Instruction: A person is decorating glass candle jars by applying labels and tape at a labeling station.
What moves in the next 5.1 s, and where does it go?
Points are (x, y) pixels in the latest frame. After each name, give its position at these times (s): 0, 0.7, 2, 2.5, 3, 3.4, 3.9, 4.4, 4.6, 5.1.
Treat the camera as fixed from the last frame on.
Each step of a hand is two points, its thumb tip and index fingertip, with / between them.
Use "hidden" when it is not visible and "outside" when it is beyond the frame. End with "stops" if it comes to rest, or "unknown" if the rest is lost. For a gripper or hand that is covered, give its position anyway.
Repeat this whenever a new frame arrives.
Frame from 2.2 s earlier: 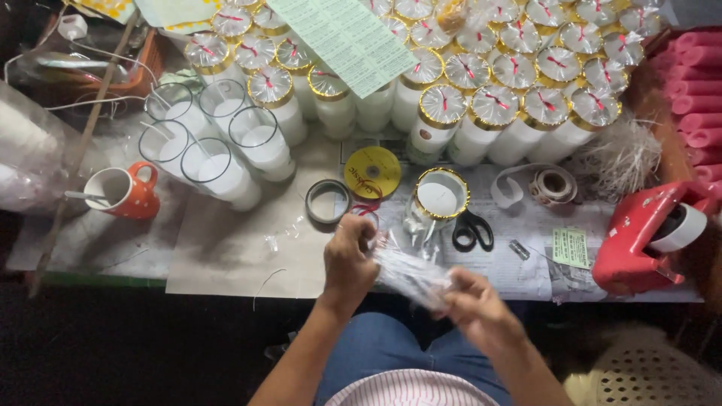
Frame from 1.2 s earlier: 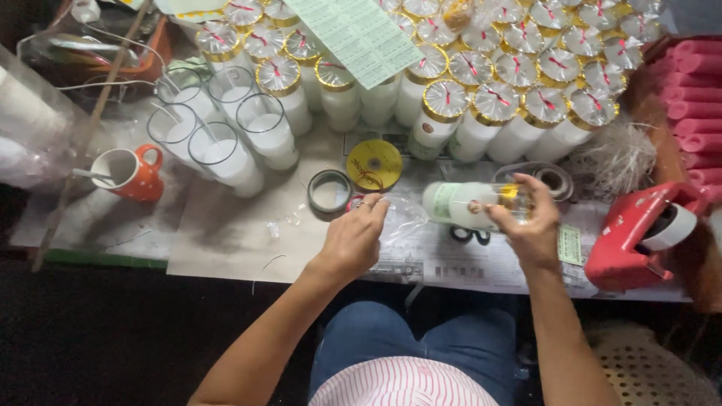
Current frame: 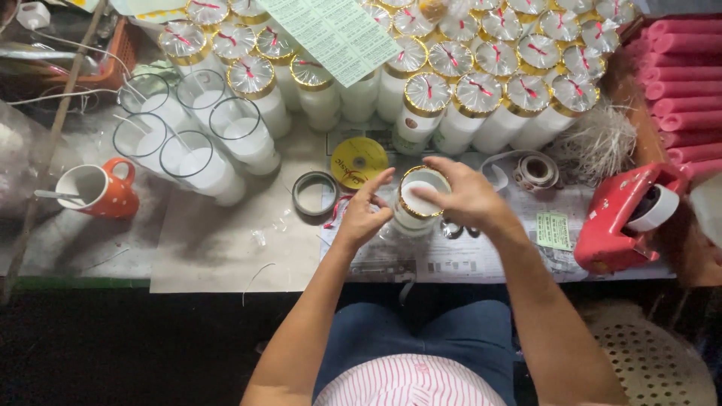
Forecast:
white glass candle jar with gold rim: (420, 201) (428, 205) (428, 205) (428, 205) (428, 205) (443, 197) (430, 221) (421, 217) stops
clear cellophane wrapping sheet: (397, 229) (418, 206) (438, 188) (445, 185) (433, 205) (445, 187) (414, 219) (409, 217) stops
black-handled scissors: (456, 227) (456, 227) (452, 220) (465, 197) (474, 200) stops
left hand: (388, 213)/(393, 172) (395, 193)/(385, 174) (449, 189)/(453, 160) (426, 170)/(417, 166) (464, 161)/(453, 170) (483, 120)/(467, 144) (333, 187)/(346, 204) (345, 242)/(337, 226) (330, 241)/(323, 230) (331, 198)/(321, 207)
right hand: (415, 183)/(427, 157) (450, 188)/(447, 184) (450, 211)/(454, 191) (452, 216)/(461, 197) (482, 239)/(481, 225) (471, 222)/(472, 208) (502, 206)/(498, 207) (491, 210)/(490, 209) stops

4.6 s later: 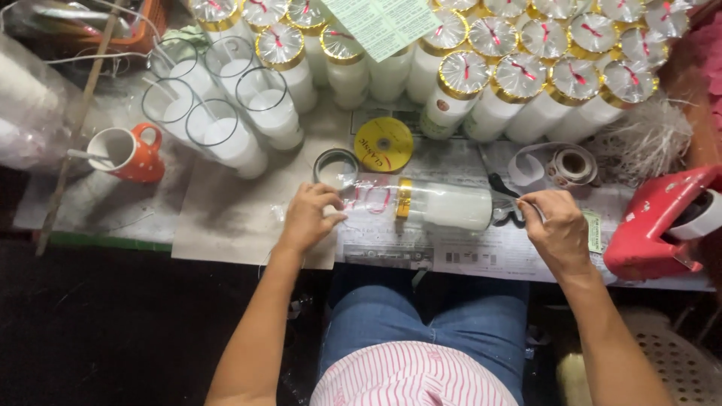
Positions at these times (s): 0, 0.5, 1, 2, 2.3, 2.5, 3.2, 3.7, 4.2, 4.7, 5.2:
left hand: (349, 220)/(343, 209) (353, 177)/(343, 186) (417, 211)/(413, 179) (412, 202)/(407, 201) (413, 202)/(405, 202) (413, 198)/(400, 200) (403, 202)/(422, 196) (412, 234)/(422, 197) stops
right hand: (522, 203)/(521, 203) (524, 203)/(524, 203) (521, 207)/(520, 204) (480, 207)/(484, 204) (485, 209)/(490, 208) (485, 210)/(490, 211) (623, 231)/(615, 225) (681, 250)/(682, 255) (632, 275)/(634, 278) (490, 206)/(490, 201) (467, 186)/(475, 174)

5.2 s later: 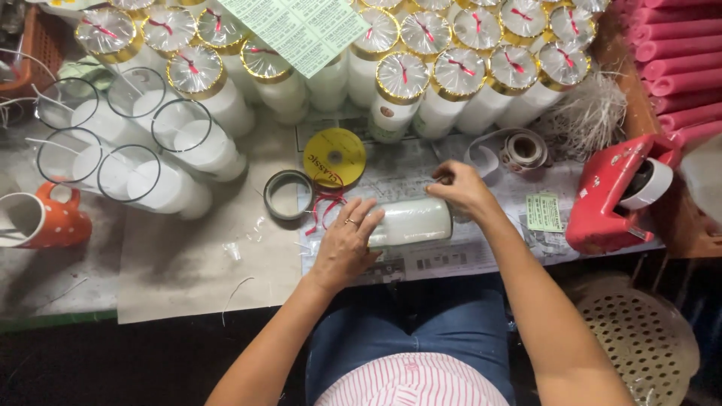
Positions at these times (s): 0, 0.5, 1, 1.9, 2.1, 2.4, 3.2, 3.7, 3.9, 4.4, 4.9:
white glass candle jar with gold rim: (407, 222) (411, 204) (413, 206) (409, 209) (408, 209) (406, 206) (433, 198) (404, 200) stops
clear cellophane wrapping sheet: (403, 222) (406, 205) (408, 206) (405, 210) (402, 209) (401, 208) (435, 194) (406, 195) (407, 202) stops
left hand: (376, 252)/(383, 213) (373, 236)/(382, 197) (380, 237)/(383, 199) (379, 240)/(374, 197) (380, 241)/(370, 194) (378, 242)/(352, 186) (451, 208)/(419, 170) (416, 240)/(382, 173) (408, 203)/(405, 164) (409, 213)/(411, 182) (413, 209)/(413, 191)
right hand: (428, 191)/(435, 176) (649, 230)/(649, 225) (645, 222)/(647, 221) (393, 221)/(392, 211) (382, 210)/(385, 200) (370, 192)/(381, 173) (410, 225)/(420, 216) (390, 232)/(416, 194) (405, 240)/(443, 185) (403, 208)/(403, 202) (629, 223)/(623, 218)

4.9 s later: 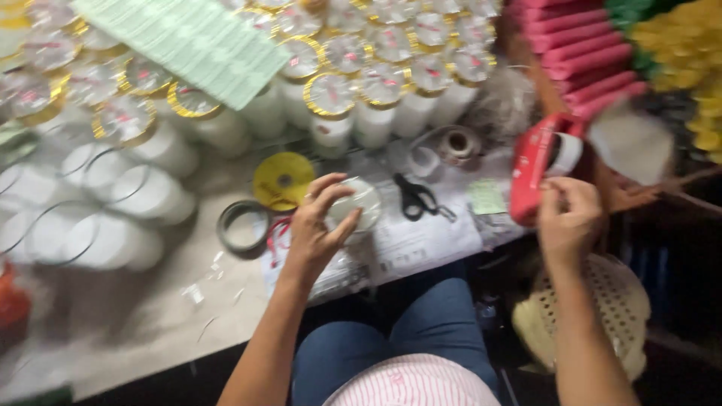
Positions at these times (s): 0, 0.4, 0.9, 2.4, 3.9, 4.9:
white glass candle jar with gold rim: (351, 210) (353, 210) (349, 209) (352, 209) (352, 206) (402, 246)
clear cellophane wrapping sheet: (352, 208) (358, 208) (354, 206) (351, 207) (349, 204) (384, 225)
left hand: (358, 212)/(355, 196) (362, 209)/(355, 197) (359, 207)/(350, 195) (343, 211)/(346, 203) (339, 213)/(343, 202) (422, 255)/(389, 219)
right hand: (550, 189)/(545, 186) (564, 182)/(567, 182) (534, 221)/(534, 224) (520, 164)/(514, 162) (352, 215)/(359, 205) (413, 229)/(407, 195)

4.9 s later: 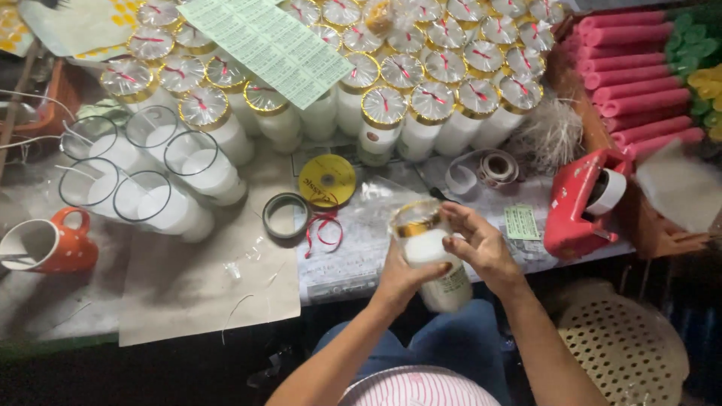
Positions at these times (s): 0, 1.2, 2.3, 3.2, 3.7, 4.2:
white glass candle jar with gold rim: (431, 255) (400, 217) (391, 220) stops
clear cellophane wrapping sheet: (417, 231) (408, 205) (397, 204) stops
short white string: hidden hidden (617, 53) (436, 213) (386, 270) (402, 273)
left hand: (451, 265)/(422, 227) (410, 197)/(414, 195) (299, 263)/(295, 250) (360, 243)/(368, 250) (373, 267)/(360, 276) (370, 259)/(381, 259)
right hand: (445, 239)/(443, 206) (378, 210)/(382, 195) (629, 55)/(627, 62) (520, 191)/(513, 180) (497, 254)/(481, 228) (475, 235)/(426, 283)

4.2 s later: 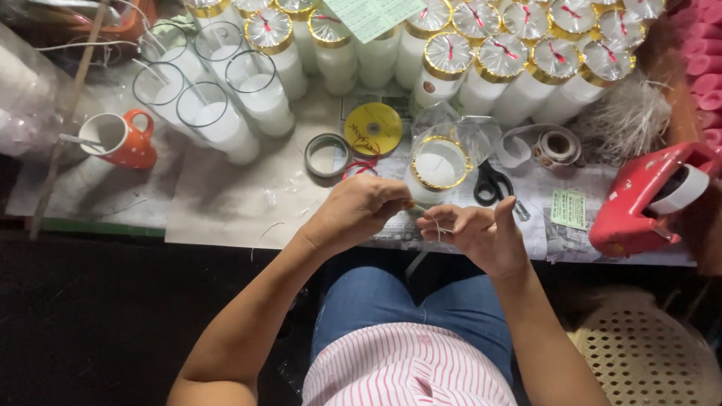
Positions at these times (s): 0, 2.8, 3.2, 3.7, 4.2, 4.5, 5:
short white string: hidden outside (720, 31) (553, 122) (485, 162) (582, 223) (491, 124)
left hand: (403, 201)/(414, 203) (313, 301)/(311, 287) (425, 229)/(441, 216) (534, 128)/(537, 133) (477, 139)/(483, 136) (403, 165)/(392, 111) (453, 158)/(446, 151)
right hand: (517, 197)/(454, 235) outside outside (610, 120)/(587, 123) (525, 182)/(500, 211) (629, 199)/(589, 172) (423, 177)/(440, 142)

